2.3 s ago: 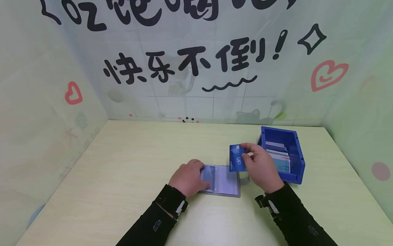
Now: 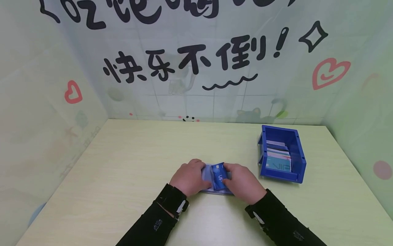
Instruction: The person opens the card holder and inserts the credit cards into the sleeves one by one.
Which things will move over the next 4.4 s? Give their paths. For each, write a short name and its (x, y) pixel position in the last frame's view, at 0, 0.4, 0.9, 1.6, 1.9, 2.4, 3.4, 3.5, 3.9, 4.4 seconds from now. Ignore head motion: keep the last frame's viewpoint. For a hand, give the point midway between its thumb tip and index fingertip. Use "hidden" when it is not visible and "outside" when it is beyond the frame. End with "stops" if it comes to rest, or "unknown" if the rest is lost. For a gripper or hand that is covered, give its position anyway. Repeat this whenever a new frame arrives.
dark blue VIP card: (219, 176) (217, 175) (215, 175) (212, 176) stops
right hand: (220, 171) (218, 173) (216, 176) (213, 179) (212, 180) (211, 181) (247, 151) (258, 146) (267, 154) (266, 158)

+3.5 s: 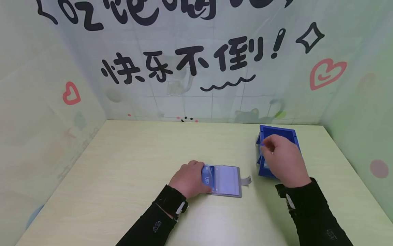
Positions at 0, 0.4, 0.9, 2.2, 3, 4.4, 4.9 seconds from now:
teal VIP card: hidden hidden hidden hidden hidden (261, 148) (240, 157)
left hand: (205, 176) (205, 176) (205, 176) (205, 176) (205, 176) (206, 166) (211, 161)
right hand: (255, 147) (265, 154) (264, 158) (264, 157) (263, 160) (264, 137) (244, 145)

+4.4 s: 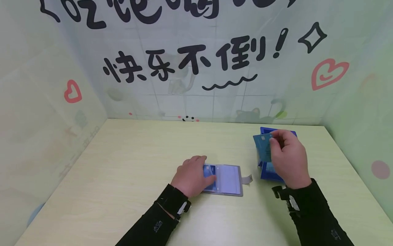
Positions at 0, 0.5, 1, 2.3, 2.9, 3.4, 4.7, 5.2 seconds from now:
teal VIP card: (263, 148) (242, 156) (225, 167) (211, 175) (213, 178) (214, 179) (225, 178) (227, 178)
left hand: (207, 165) (212, 160) (217, 158) (206, 162) (208, 166) (209, 167) (214, 174) (216, 174)
right hand: (266, 136) (246, 144) (229, 154) (225, 178) (226, 180) (226, 179) (229, 171) (230, 169)

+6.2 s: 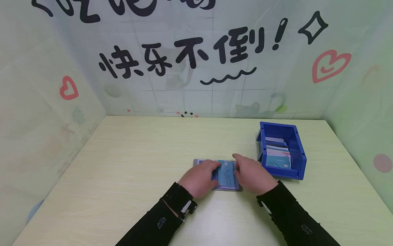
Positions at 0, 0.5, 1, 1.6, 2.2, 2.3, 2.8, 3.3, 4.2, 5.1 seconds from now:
teal VIP card: (226, 174) (226, 175) (227, 177) (226, 176) (223, 174) (223, 174) (220, 169) (217, 168) (210, 171) (207, 174)
left hand: (216, 171) (216, 172) (217, 171) (218, 172) (217, 169) (217, 167) (219, 166) (214, 163) (205, 158) (202, 164)
right hand: (230, 161) (229, 160) (232, 158) (231, 157) (222, 165) (221, 164) (220, 161) (218, 164) (217, 167) (217, 168)

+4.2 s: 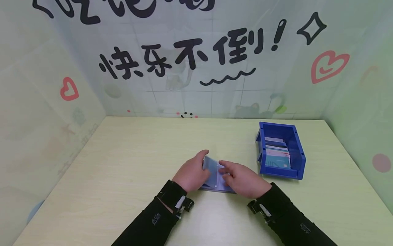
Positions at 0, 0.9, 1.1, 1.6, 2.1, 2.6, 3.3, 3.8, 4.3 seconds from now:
left hand: (205, 158) (201, 164) (201, 164) (200, 167) (204, 170) stops
right hand: (217, 167) (217, 168) (219, 168) (268, 148) (265, 155) (264, 155) (263, 153) (262, 152) (263, 158)

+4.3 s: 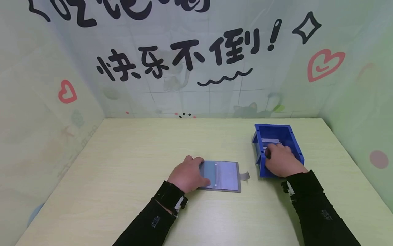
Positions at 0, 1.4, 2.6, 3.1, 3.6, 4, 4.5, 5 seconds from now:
teal VIP card: hidden (278, 140) (222, 171) (221, 173) (220, 175) (217, 175) (212, 175) (209, 175)
right hand: (262, 157) (274, 131) (224, 159) (224, 163) (223, 165) (219, 170) (214, 174) (211, 175)

